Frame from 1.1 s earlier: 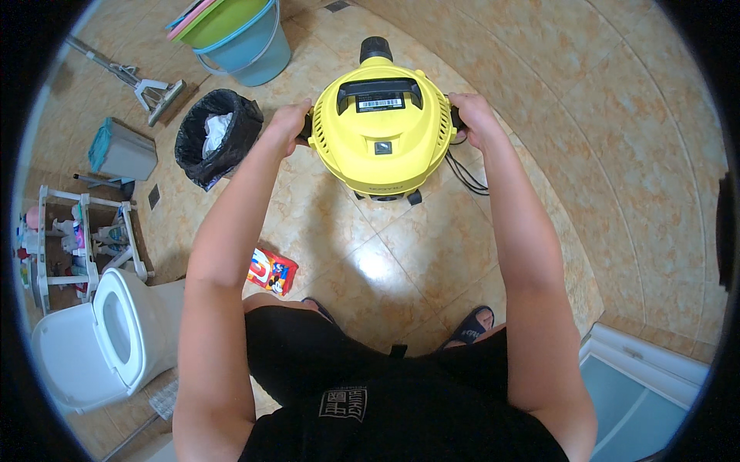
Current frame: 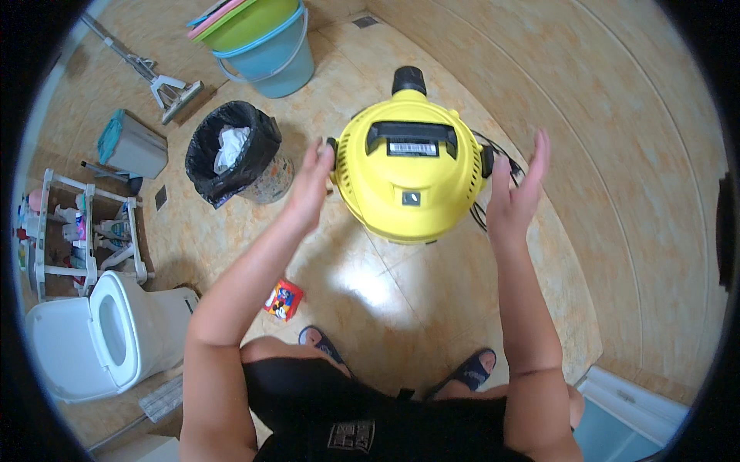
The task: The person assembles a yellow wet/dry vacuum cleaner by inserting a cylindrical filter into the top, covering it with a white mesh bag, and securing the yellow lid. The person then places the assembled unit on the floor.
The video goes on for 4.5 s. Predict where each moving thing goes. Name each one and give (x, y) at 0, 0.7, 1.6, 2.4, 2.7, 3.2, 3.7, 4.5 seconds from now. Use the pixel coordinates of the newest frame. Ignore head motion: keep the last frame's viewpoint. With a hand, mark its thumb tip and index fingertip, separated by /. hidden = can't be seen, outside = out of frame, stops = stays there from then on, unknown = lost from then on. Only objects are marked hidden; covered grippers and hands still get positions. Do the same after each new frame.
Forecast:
yellow wet/dry vacuum cleaner: (408, 167) (405, 167) (408, 162) (408, 167) (395, 181) (397, 223) (396, 239) (389, 230)
black power cord with plug: (483, 191) (483, 191) (483, 191) (483, 191) (483, 191) (483, 191) (483, 174) (542, 131)
left hand: (327, 147)/(323, 140) (347, 168)/(321, 144) (368, 167)/(358, 125) (379, 149)/(376, 125) (381, 149)/(377, 125) (343, 213)/(352, 184) (338, 223)/(335, 222) (344, 236)/(354, 205)
right hand: (488, 161)/(526, 139) (421, 200)/(447, 141) (397, 216)/(414, 160) (366, 206)/(404, 151) (409, 163)/(416, 114) (538, 174)/(541, 181) (517, 173)/(518, 166) (610, 211)/(614, 205)

